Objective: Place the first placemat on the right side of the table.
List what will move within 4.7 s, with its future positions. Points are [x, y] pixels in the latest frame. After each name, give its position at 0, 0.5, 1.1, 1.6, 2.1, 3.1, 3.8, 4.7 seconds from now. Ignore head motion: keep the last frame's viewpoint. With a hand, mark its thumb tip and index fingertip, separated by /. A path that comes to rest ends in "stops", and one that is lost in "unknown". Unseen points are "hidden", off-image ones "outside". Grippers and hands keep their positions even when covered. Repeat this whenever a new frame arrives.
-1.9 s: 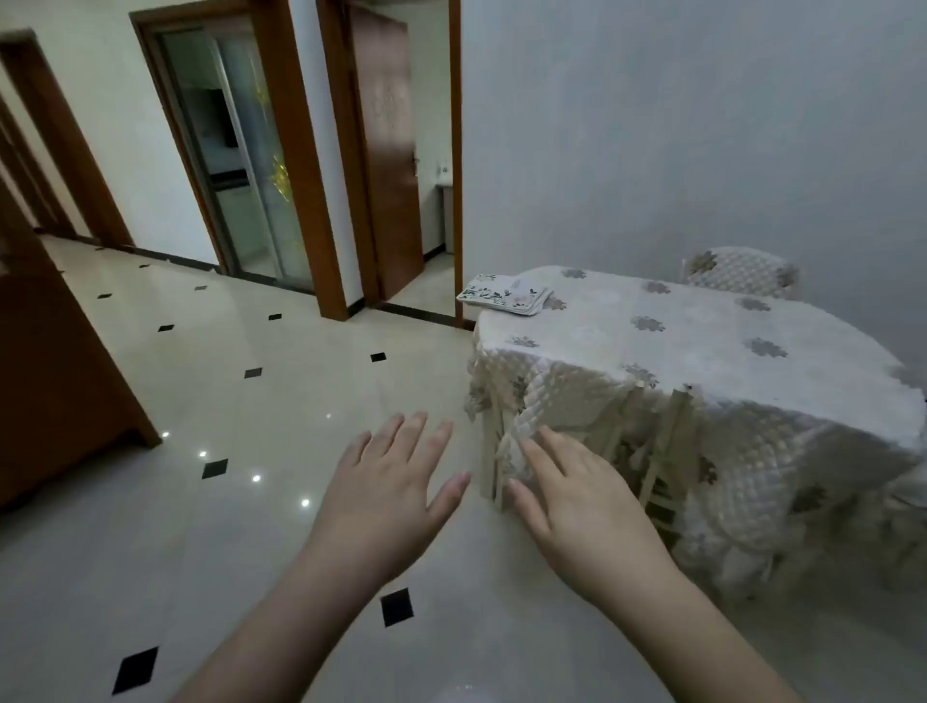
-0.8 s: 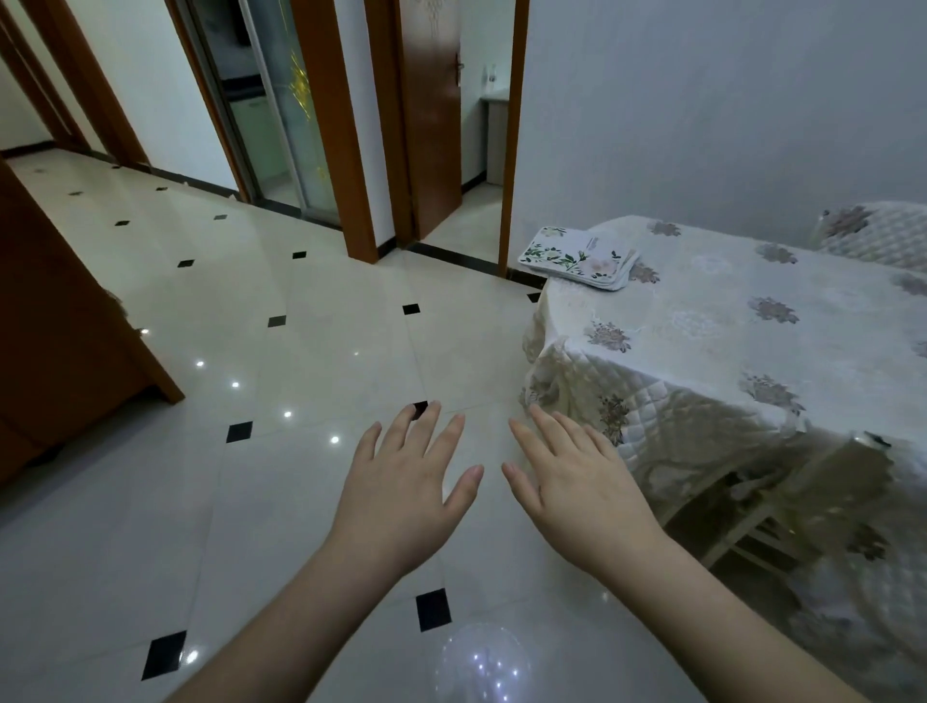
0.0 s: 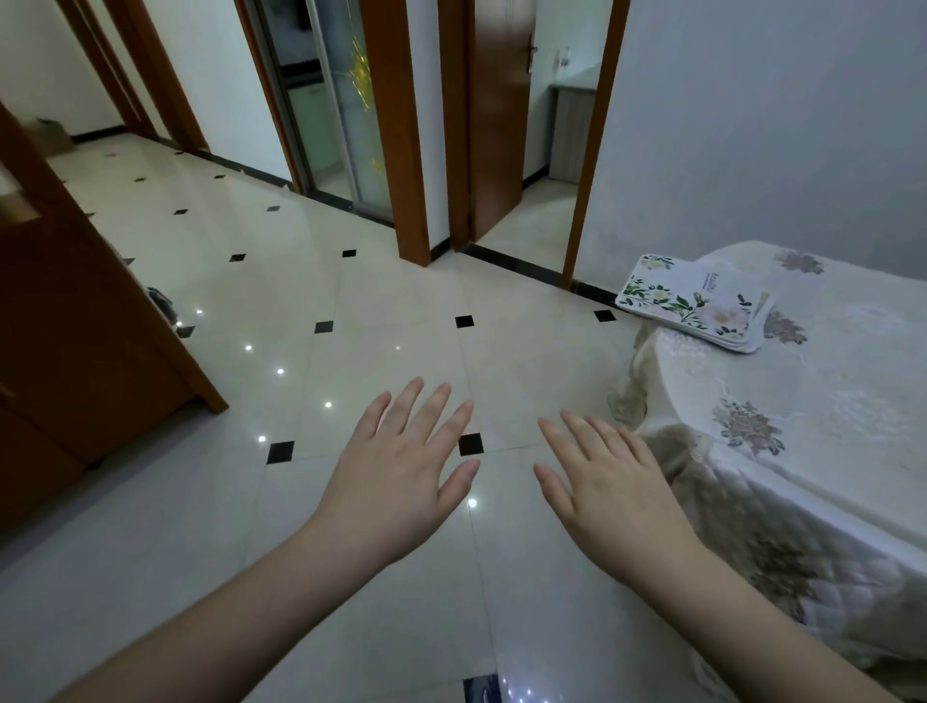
left hand: [466, 459]/[450, 421] [471, 324]/[475, 295] [574, 235]/[567, 227] [576, 194]/[577, 183] [523, 163]/[531, 157] [639, 182]/[647, 179] [699, 200]/[717, 208] [683, 279]/[699, 291]
right hand: [545, 464]/[554, 432] [521, 357]/[536, 344] [587, 274]/[594, 274] [599, 211]/[604, 209] [546, 201]/[558, 206] [645, 202]/[656, 210] [692, 222]/[713, 233] [673, 292]/[695, 314]

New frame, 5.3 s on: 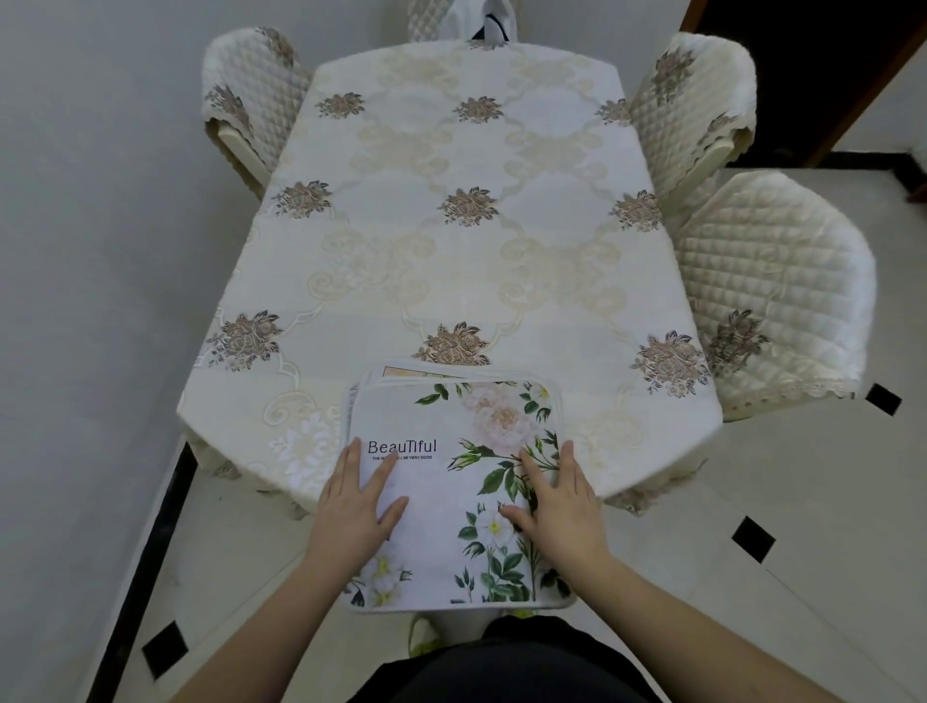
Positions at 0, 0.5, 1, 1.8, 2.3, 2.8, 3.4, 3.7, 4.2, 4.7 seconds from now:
white floral placemat with 'Beautiful' text: [455, 487] [454, 488] [450, 495] [582, 481] outside outside outside outside outside outside
left hand: [405, 490]/[387, 458] [375, 495]/[359, 448] [359, 501]/[360, 475] [449, 430]/[456, 390] [753, 461]/[758, 420] outside outside outside outside [922, 199]/[907, 168]
right hand: [502, 502]/[526, 445] [515, 471]/[547, 436] [532, 499]/[540, 452] [726, 538]/[748, 491] outside outside outside outside outside outside

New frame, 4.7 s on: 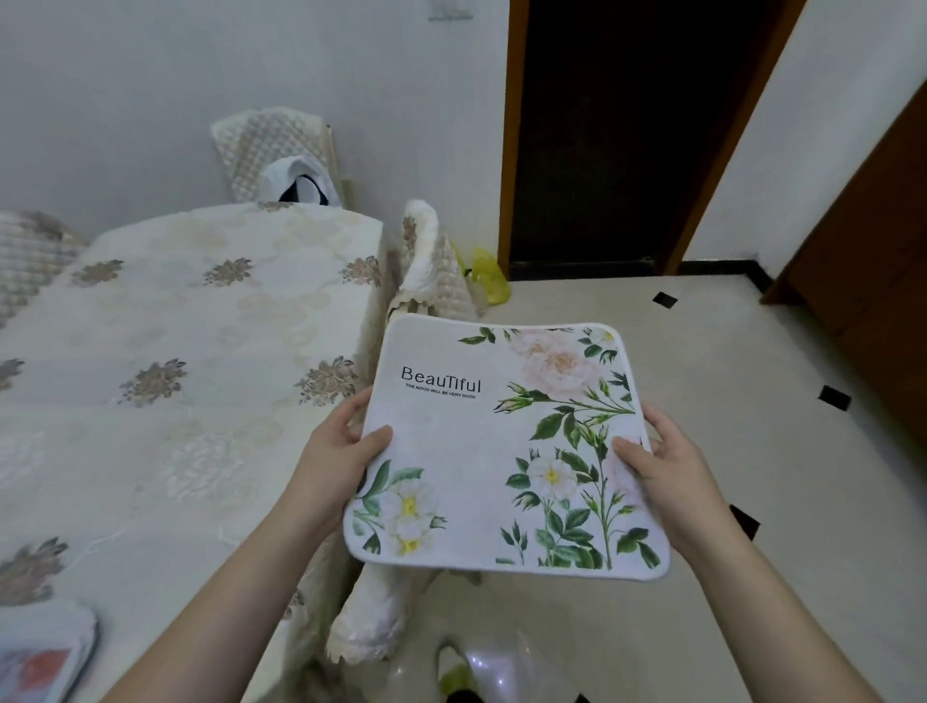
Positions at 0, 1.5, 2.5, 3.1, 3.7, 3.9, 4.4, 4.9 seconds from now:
white floral placemat with 'Beautiful' text: [505, 439] [243, 452] [242, 500] stops
left hand: [389, 431]/[385, 394] [189, 553]/[173, 554] [195, 611]/[184, 620] [195, 607]/[159, 627] [200, 608]/[167, 625] [196, 609]/[168, 625] [163, 556]/[126, 562] [169, 538]/[131, 541]
right hand: [614, 439]/[619, 404] [261, 379]/[253, 382] [261, 422]/[253, 419] [269, 426]/[256, 416] [264, 425]/[250, 421] [259, 424]/[245, 421] [185, 491]/[156, 492] [186, 504]/[151, 495]

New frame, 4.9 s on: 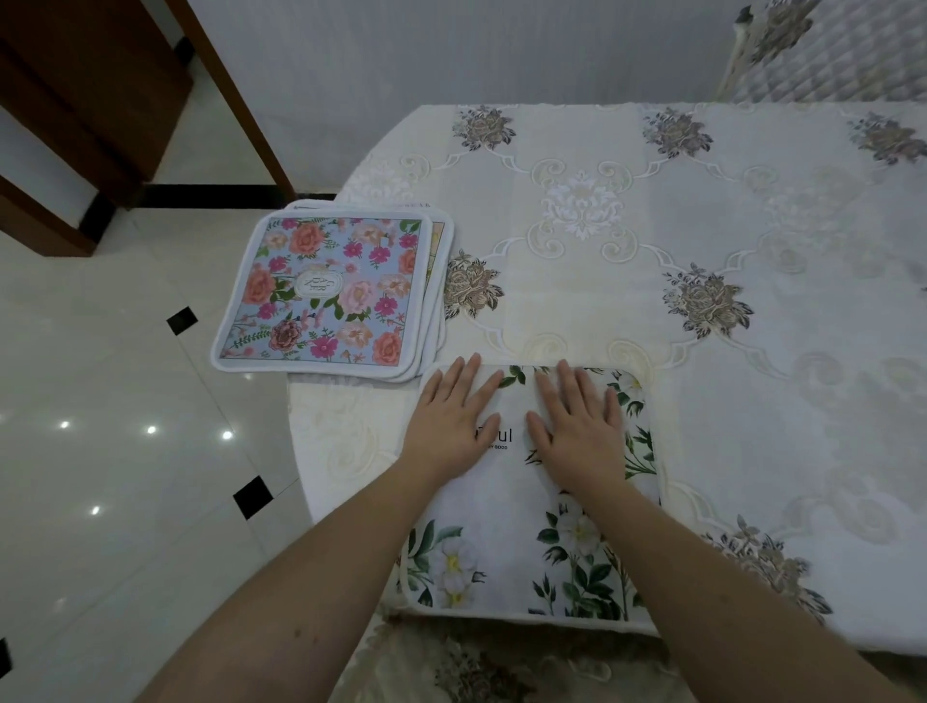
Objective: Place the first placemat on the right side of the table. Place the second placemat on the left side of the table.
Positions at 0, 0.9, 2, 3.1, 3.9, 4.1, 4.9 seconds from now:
left hand: [494, 413]/[495, 372] [510, 451]/[501, 415] [501, 534]/[497, 476] [403, 574]/[395, 503] outside outside outside
right hand: [535, 414]/[544, 371] [553, 447]/[563, 408] [525, 547]/[532, 504] [599, 583]/[610, 536] outside outside outside/[33, 498]

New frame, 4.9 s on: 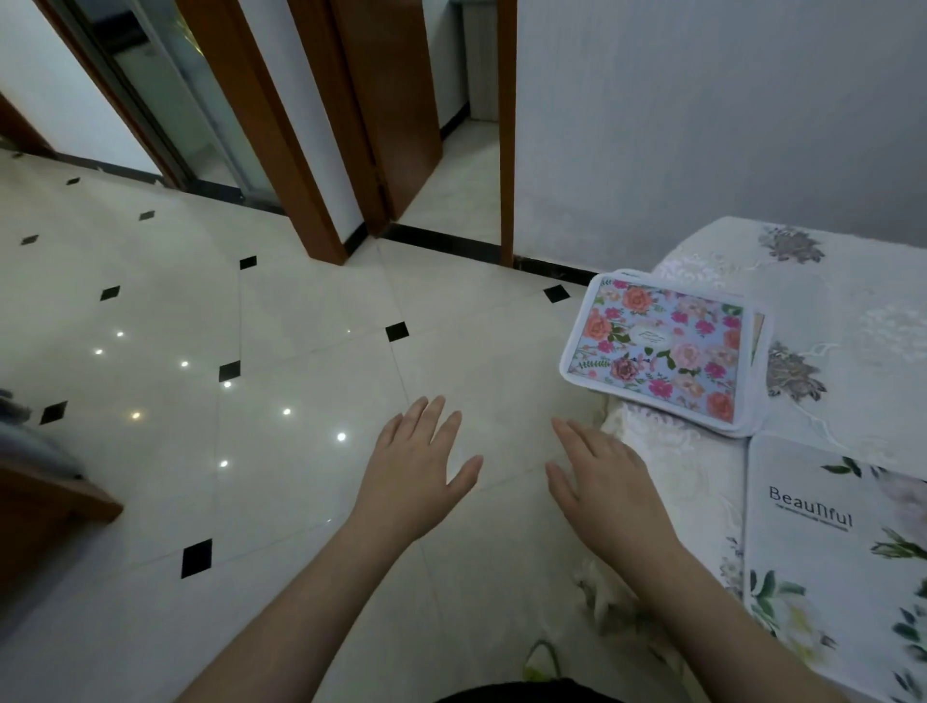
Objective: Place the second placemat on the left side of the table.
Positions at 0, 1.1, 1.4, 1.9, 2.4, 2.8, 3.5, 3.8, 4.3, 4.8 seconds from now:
blue placemat with pink roses: [656, 345] [656, 345] [656, 345] [656, 345] [656, 345] [656, 345] [656, 345] [656, 345] [651, 327] [660, 292]
left hand: [477, 455]/[454, 414] [445, 295]/[449, 276] [501, 279]/[510, 263] [605, 271]/[620, 260] [655, 281]/[684, 287] [629, 308]/[658, 321] [652, 299]/[687, 300] [653, 304]/[693, 290] [665, 277]/[675, 282] [657, 242]/[683, 236]
right hand: [552, 463]/[559, 431] [482, 299]/[501, 283] [536, 284]/[558, 267] [630, 287]/[661, 276] [654, 305]/[681, 319] [637, 332]/[658, 359] [639, 343]/[645, 402] [630, 338]/[655, 382] [641, 355]/[682, 385] [661, 329]/[705, 341]

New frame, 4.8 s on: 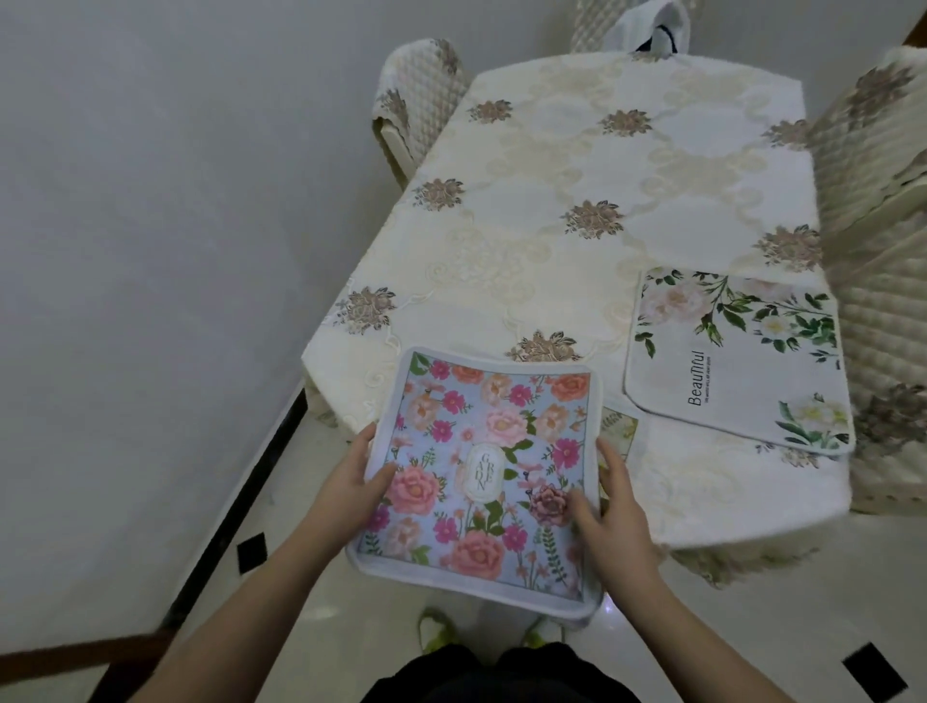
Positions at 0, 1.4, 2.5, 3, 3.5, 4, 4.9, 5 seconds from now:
blue placemat with pink roses: [484, 473] [5, 646] [116, 411] [114, 355] [144, 311] [241, 246] [306, 199] [309, 195]
left hand: [396, 463]/[388, 424] outside [16, 449]/outside [37, 378]/[12, 344] [76, 313]/[70, 281] [184, 229]/[185, 197] [277, 169]/[285, 137] [281, 164]/[295, 137]
right hand: [569, 487]/[592, 439] [110, 585]/[103, 524] [199, 376]/[203, 337] [180, 329]/[182, 293] [198, 301]/[216, 268] [289, 256]/[314, 230] [328, 217]/[357, 203] [325, 212]/[354, 199]

